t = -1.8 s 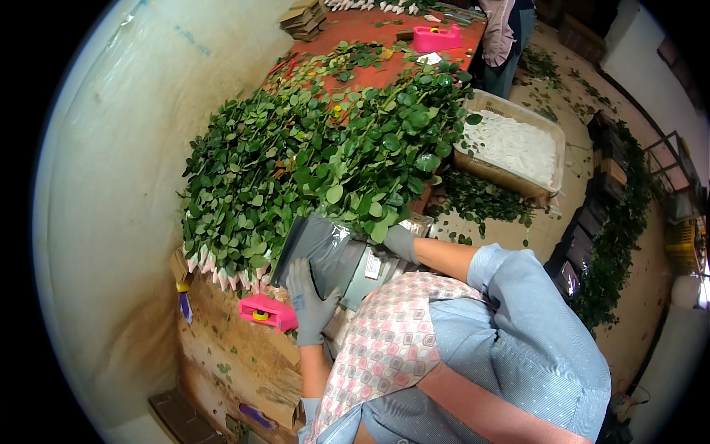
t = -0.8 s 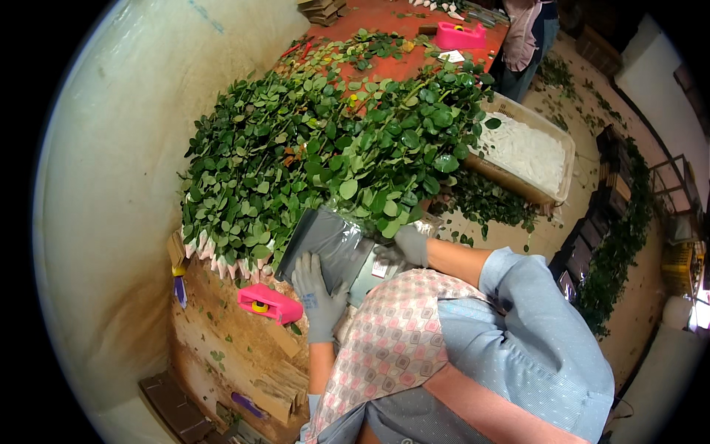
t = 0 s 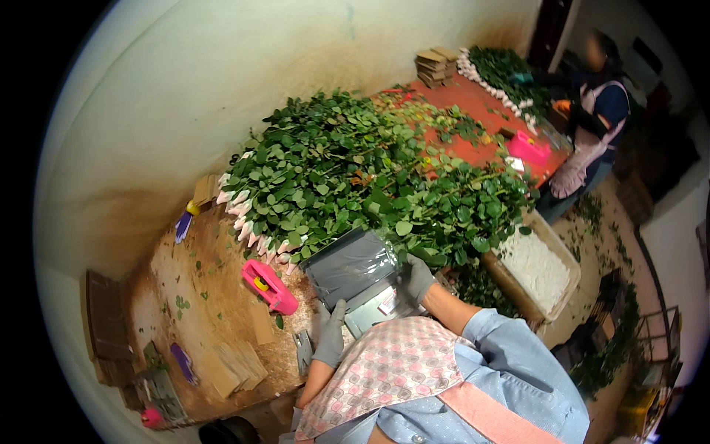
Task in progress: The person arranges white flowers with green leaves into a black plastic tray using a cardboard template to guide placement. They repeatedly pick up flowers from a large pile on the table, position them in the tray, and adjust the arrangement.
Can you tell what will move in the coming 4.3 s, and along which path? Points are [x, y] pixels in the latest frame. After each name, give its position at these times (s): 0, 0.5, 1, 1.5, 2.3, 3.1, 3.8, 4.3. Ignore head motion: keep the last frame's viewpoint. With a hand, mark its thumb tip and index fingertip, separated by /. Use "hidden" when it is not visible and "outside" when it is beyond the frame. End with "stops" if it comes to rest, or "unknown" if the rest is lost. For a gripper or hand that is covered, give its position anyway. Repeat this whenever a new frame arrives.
rose bouquet wrapped in black sleeve: [399, 239] [408, 215] [555, 229] [515, 353] [531, 363] [574, 336] [654, 332] [593, 379]
left hand: [340, 303]/[327, 292] [338, 305]/[328, 283] [393, 347]/[374, 309] [519, 353]/[530, 346] [570, 339]/[568, 338] [586, 306]/[593, 289] [680, 287]/[679, 272] [615, 351]/[607, 349]
right hand: [402, 253]/[400, 255] [414, 246]/[417, 235] [575, 266]/[568, 248] [546, 359]/[537, 350] [547, 360]/[543, 351] [579, 351]/[578, 347] [650, 364]/[650, 360] [591, 386]/[592, 383]

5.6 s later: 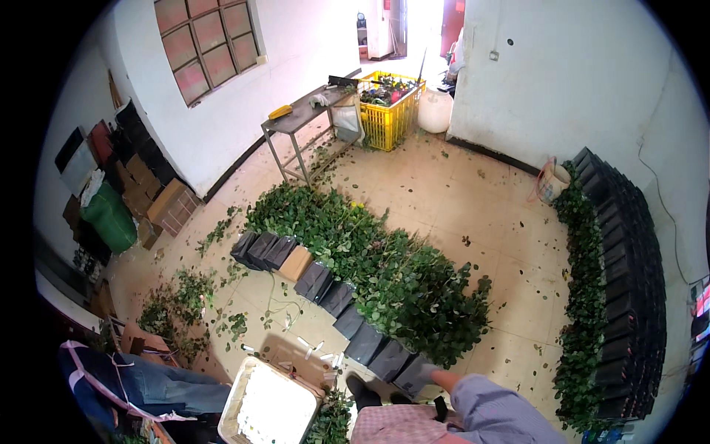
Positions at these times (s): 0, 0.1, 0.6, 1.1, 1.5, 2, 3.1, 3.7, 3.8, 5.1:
rose bouquet wrapped in black sleeve: [427, 339] [420, 351] stops
left hand: [309, 414]/[307, 415] [309, 416]/[308, 417] outside outside outside outside unknown
right hand: [421, 383]/[423, 380] [406, 374]/[408, 371] [412, 412]/[408, 409] [412, 427]/[408, 422] outside outside outside stops

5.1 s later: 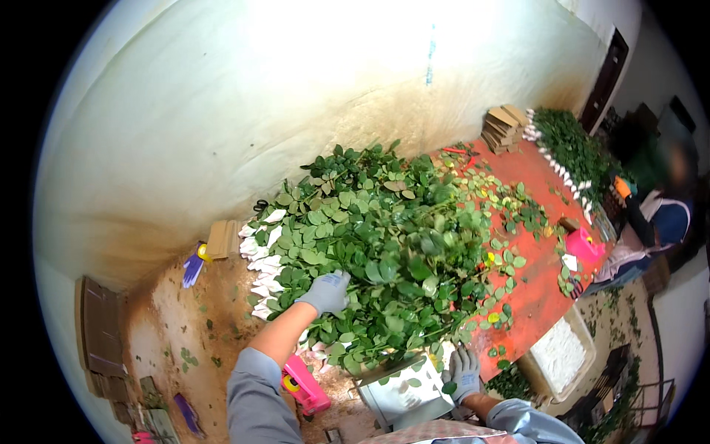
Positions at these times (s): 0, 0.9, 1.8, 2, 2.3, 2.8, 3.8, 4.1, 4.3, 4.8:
bunch of leafy white roses: [377, 266] [383, 297] hidden hidden hidden hidden hidden hidden hidden hidden
bunch of leafy white roses: [349, 183] [353, 194] [356, 226] [384, 268] [400, 268] [408, 248] [484, 254] stops
left hand: [348, 299]/[342, 279] [313, 226]/[297, 213] [333, 272]/[319, 242] [370, 332]/[361, 296] [372, 339]/[370, 308] [317, 254]/[318, 243] [381, 336]/[405, 328] [373, 327]/[393, 315] [365, 303]/[380, 289] [388, 319]/[401, 302]
right hand: [447, 374]/[458, 353] [451, 380]/[462, 360] [444, 372]/[455, 351] [443, 371]/[455, 351] [443, 370]/[453, 351] [442, 370]/[453, 351] [426, 365]/[441, 345] [428, 367]/[443, 348] [438, 370]/[450, 351] [442, 372]/[453, 353]

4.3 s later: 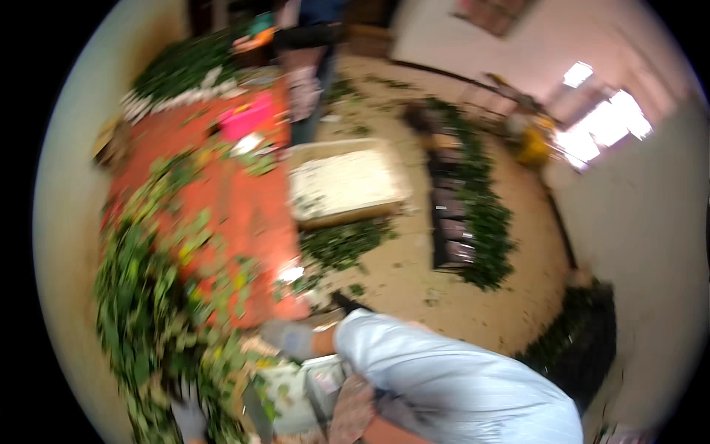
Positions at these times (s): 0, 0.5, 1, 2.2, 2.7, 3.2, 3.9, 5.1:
black corrugated wrapping sheet: hidden hidden hidden hidden hidden [316, 401] [432, 409] [384, 321]
left hand: [202, 403]/[190, 383] [216, 390]/[202, 371] [198, 423]/[167, 414] [454, 346]/[455, 344] [473, 320]/[472, 318] [473, 295]/[471, 294] [463, 348]/[463, 368] [436, 384]/[429, 391]
right hand: [283, 353]/[264, 335] [283, 352]/[266, 335] [278, 354]/[260, 337] [288, 344]/[264, 338] [382, 278]/[372, 274] [329, 385]/[313, 385] [444, 391]/[442, 392] [371, 131]/[362, 122]

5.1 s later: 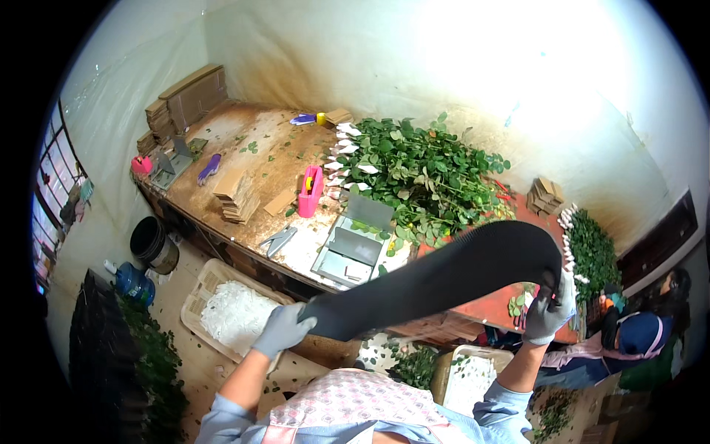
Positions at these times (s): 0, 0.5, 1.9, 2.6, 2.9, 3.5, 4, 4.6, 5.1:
black corrugated wrapping sheet: [444, 277] [413, 221] [367, 250] [357, 253] [361, 239] [350, 248] [348, 262] [357, 228] [356, 235]
left hand: [316, 321]/[309, 316] [370, 277]/[363, 248] [325, 256]/[332, 257] [322, 260]/[328, 256] [322, 244]/[334, 235] [313, 253]/[320, 257] [312, 261]/[320, 258] [353, 225]/[360, 230] [345, 252]/[349, 246]
right hand: [548, 285]/[553, 263] [496, 219]/[488, 202] [417, 281]/[421, 279] [395, 253]/[396, 254] [360, 212]/[356, 195] [347, 206]/[342, 189] [339, 264]/[336, 242] [340, 259]/[339, 235] [338, 262]/[331, 245]

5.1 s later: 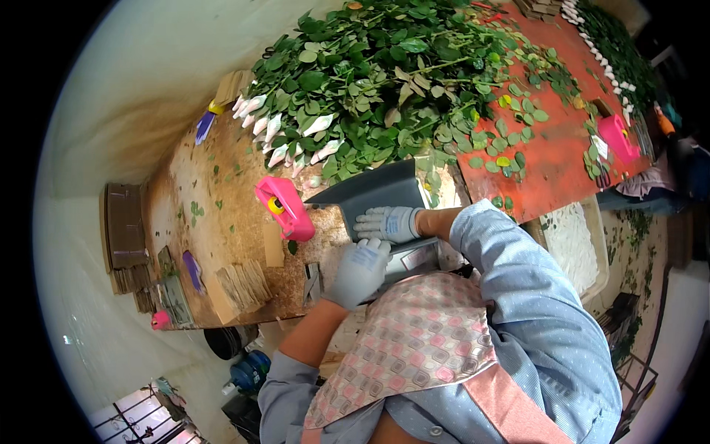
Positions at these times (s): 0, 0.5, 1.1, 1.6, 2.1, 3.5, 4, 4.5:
black corrugated wrapping sheet: [377, 211] [384, 221] [377, 227] [381, 205] [391, 204] [385, 209] [388, 209] [400, 202]
small brown cardboard piece: hidden hidden hidden hidden hidden [246, 248] [370, 231] [386, 223]
left hand: [390, 263]/[387, 250] [390, 194]/[385, 170] [426, 176]/[421, 167] [385, 252]/[380, 227] [299, 234]/[297, 234] [265, 257]/[237, 251] [369, 242]/[372, 236] [352, 265]/[364, 245]
right hand: [382, 244]/[360, 234] [383, 248]/[372, 239] [383, 246]/[366, 233] [379, 240]/[363, 229] [388, 240]/[369, 231] [383, 243]/[363, 225] [381, 238]/[363, 215] [392, 213]/[397, 211]

